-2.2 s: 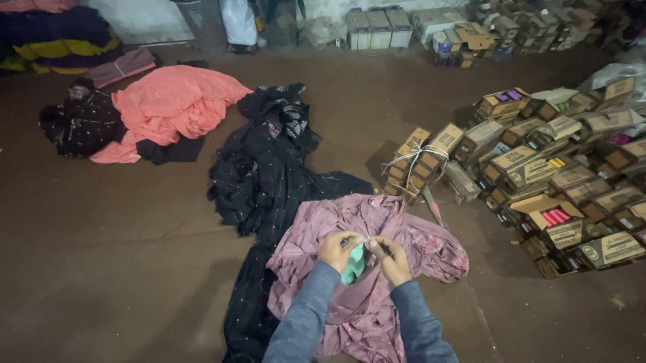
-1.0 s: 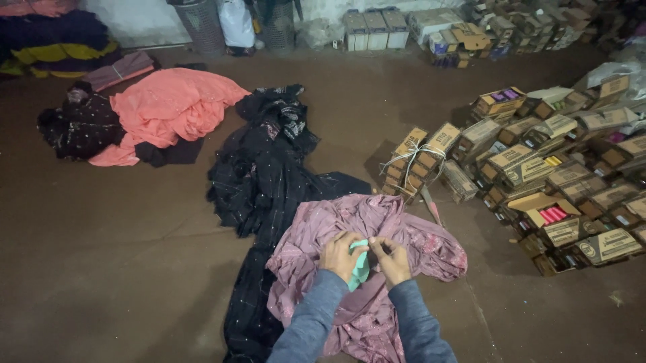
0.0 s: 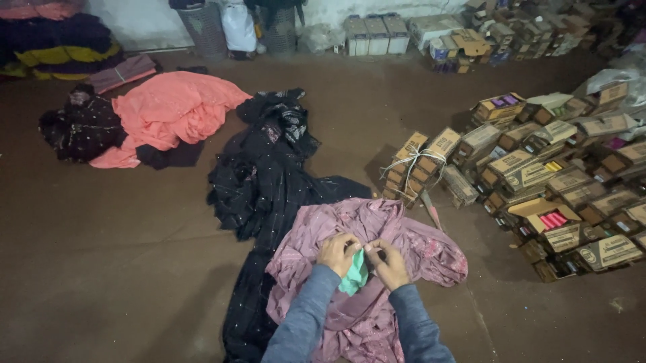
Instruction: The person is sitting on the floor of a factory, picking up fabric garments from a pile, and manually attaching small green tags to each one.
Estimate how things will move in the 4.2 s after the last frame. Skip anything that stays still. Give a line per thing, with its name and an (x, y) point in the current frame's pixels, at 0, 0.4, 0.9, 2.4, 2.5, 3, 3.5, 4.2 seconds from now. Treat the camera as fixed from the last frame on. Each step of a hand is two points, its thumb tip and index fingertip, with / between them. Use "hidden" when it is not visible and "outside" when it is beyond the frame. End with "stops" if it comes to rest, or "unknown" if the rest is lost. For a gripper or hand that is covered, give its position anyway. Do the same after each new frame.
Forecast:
left hand: (360, 243)/(360, 244) (354, 247)/(352, 246) (349, 256)/(346, 242) (362, 244)/(363, 243) (363, 244)/(364, 244) (360, 244)/(360, 245) stops
right hand: (367, 247)/(365, 250) (357, 253)/(360, 248) (354, 256)/(356, 251) (366, 243)/(366, 240) (372, 239)/(371, 238) (365, 242)/(368, 236) (374, 238)/(372, 238) (369, 241)/(368, 242)

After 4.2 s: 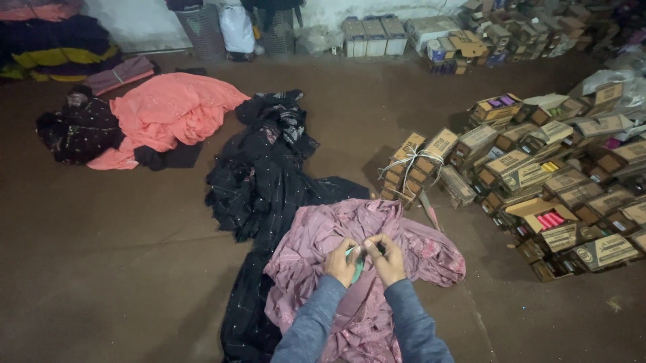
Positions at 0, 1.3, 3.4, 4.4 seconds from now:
mint green fabric tag: (356, 265) (339, 260) (317, 247) (342, 242)
left hand: (357, 248)/(358, 249) (349, 240)/(351, 240) (308, 223)/(310, 222) (337, 248)/(335, 239)
right hand: (366, 241)/(365, 242) (353, 246)/(354, 232) (386, 239)/(390, 241) (366, 225)/(364, 229)

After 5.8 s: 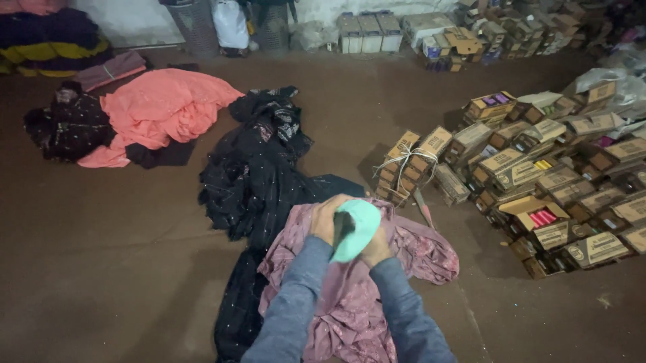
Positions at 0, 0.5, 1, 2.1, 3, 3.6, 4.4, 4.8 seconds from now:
mint green fabric tag: (358, 227) (391, 226) (413, 240) (371, 269) (354, 257) (384, 255) (357, 233) (370, 255)
left hand: (351, 208)/(356, 201) (344, 252)/(335, 238) (330, 234)/(333, 235) (353, 226)/(362, 225) (366, 214)/(364, 211) (346, 230)/(347, 223) (339, 203)/(335, 199) (359, 247)/(353, 234)
right hand: (352, 235)/(369, 197) (374, 239)/(392, 203) (404, 251)/(423, 221) (384, 229)/(391, 226) (380, 227)/(373, 206) (419, 217)/(409, 210) (365, 232)/(357, 217) (374, 229)/(371, 206)

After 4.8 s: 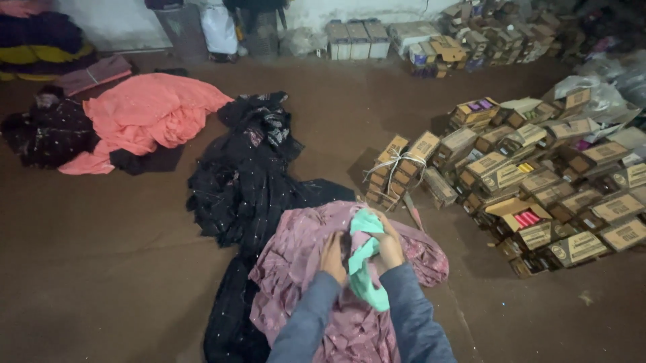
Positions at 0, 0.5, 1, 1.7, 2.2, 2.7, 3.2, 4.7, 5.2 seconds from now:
mint green fabric tag: (364, 260) (365, 280) (372, 284) (350, 285) (346, 281) (367, 255) (347, 295) (360, 289) (353, 280)
left hand: (353, 252)/(347, 239) (357, 228)/(357, 234) (351, 229)/(353, 232) (356, 239)/(359, 240) (342, 232)/(345, 235) (292, 225)/(290, 225) (302, 230)/(303, 229) (298, 223)/(296, 217) (317, 249)/(321, 234)
right hand: (368, 235)/(365, 211) (379, 241)/(374, 234) (380, 236)/(372, 235) (355, 246)/(358, 232) (380, 230)/(379, 230) (424, 218)/(425, 216) (360, 263)/(360, 256) (369, 243)/(384, 232) (354, 259)/(357, 253)

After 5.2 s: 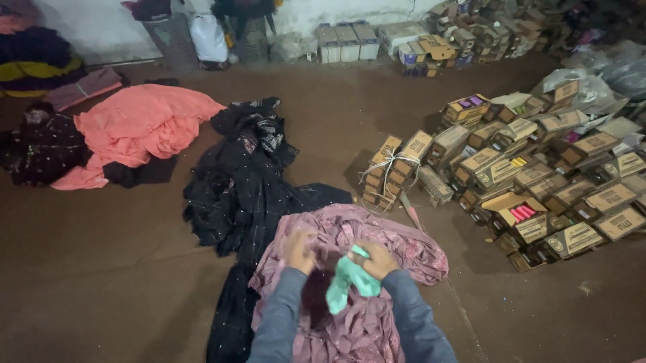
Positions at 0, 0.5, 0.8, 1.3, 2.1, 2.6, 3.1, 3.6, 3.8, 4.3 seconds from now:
mint green fabric tag: (350, 278) (365, 270) (362, 271) (389, 242) (365, 277) (359, 263) (370, 249) (371, 271) (356, 282) (357, 279)
left hand: (313, 250)/(317, 235) (334, 258)/(338, 252) (323, 252)/(332, 250) (273, 233)/(273, 230) (329, 263)/(329, 242) (321, 246)/(322, 243) (299, 224)/(300, 224) (337, 260)/(341, 258) (332, 251)/(339, 248) (318, 253)/(329, 247)
right hand: (350, 258)/(353, 252) (360, 251)/(367, 245) (361, 257)/(370, 256) (404, 218)/(412, 220) (349, 258)/(353, 252) (360, 255)/(368, 246) (387, 232)/(391, 234) (377, 228)/(384, 223) (350, 261)/(355, 260) (349, 261)/(353, 264)

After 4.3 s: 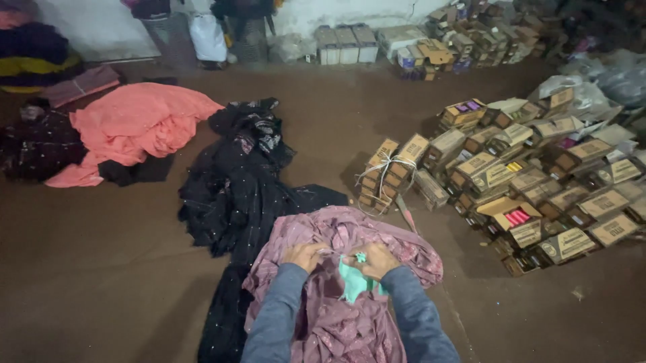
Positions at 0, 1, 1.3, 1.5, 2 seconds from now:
mint green fabric tag: (356, 279) (361, 240) (362, 241) (369, 244) (366, 263)
left hand: (318, 253)/(329, 248) (292, 220)/(294, 211) (339, 221)/(329, 209) (354, 228)/(347, 227) (365, 229)/(364, 224)
right hand: (349, 261)/(352, 265) (368, 238)/(369, 232) (355, 229)/(358, 219) (356, 232)/(362, 220) (386, 240)/(386, 231)

